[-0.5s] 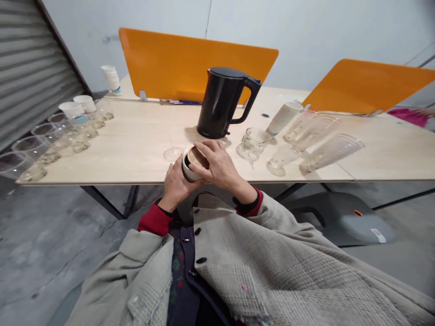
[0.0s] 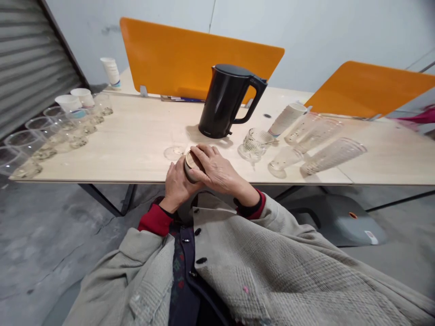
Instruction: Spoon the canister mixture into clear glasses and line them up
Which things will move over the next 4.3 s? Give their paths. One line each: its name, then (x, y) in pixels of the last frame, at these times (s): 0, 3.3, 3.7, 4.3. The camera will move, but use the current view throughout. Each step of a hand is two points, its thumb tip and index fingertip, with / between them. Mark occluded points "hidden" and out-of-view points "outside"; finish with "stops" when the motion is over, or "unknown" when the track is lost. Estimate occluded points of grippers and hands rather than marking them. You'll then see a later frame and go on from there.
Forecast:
grey ceramic canister: (190, 171) (179, 122) stops
round wooden canister lid: (193, 161) (180, 114) stops
black electric kettle: (225, 101) (232, 134) stops
left hand: (203, 179)/(189, 155) (216, 164)/(201, 141) (230, 165)/(216, 152) (233, 159)/(219, 155)
right hand: (187, 170)/(187, 151) (278, 112)/(271, 120) unknown

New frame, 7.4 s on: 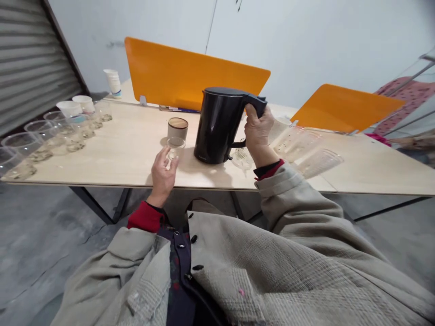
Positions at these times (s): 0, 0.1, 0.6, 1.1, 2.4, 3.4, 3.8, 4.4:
black electric kettle: (220, 125) (220, 121) (222, 116) (221, 112) stops
left hand: (180, 157)/(173, 148) (167, 154)/(161, 148) (159, 157)/(155, 150) (159, 157)/(155, 150) (159, 157)/(161, 146) (163, 160)/(163, 151) stops
right hand: (239, 102)/(237, 109) (245, 100)/(244, 104) (247, 100)/(247, 103) (248, 94)/(246, 100) (195, 151)/(195, 142) (188, 160)/(194, 151) stops

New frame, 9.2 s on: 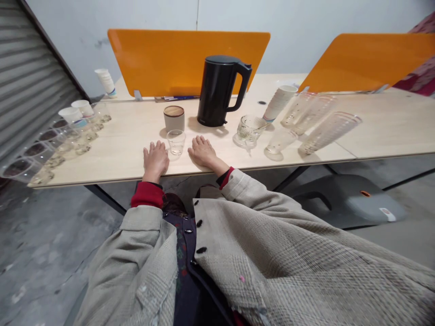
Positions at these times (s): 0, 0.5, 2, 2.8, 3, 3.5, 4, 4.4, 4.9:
right hand: (190, 148)/(194, 139) (188, 150)/(185, 141) stops

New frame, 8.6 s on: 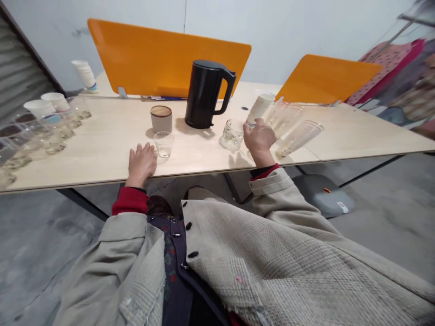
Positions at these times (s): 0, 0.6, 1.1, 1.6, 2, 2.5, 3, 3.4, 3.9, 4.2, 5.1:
long gold spoon: (239, 133) (242, 131) (244, 131) (242, 130) (242, 128) (246, 127) (231, 117) (177, 133) (172, 138) (170, 137) (243, 127)
right hand: (247, 123)/(254, 120) (246, 124)/(256, 123) (255, 125)/(252, 126) (253, 124)/(248, 123) (253, 125)/(247, 123) (261, 127)/(258, 124) (249, 117)/(247, 114) (190, 124)/(185, 127) (178, 127)/(172, 134) (178, 126)/(173, 132) (254, 121)/(250, 123)

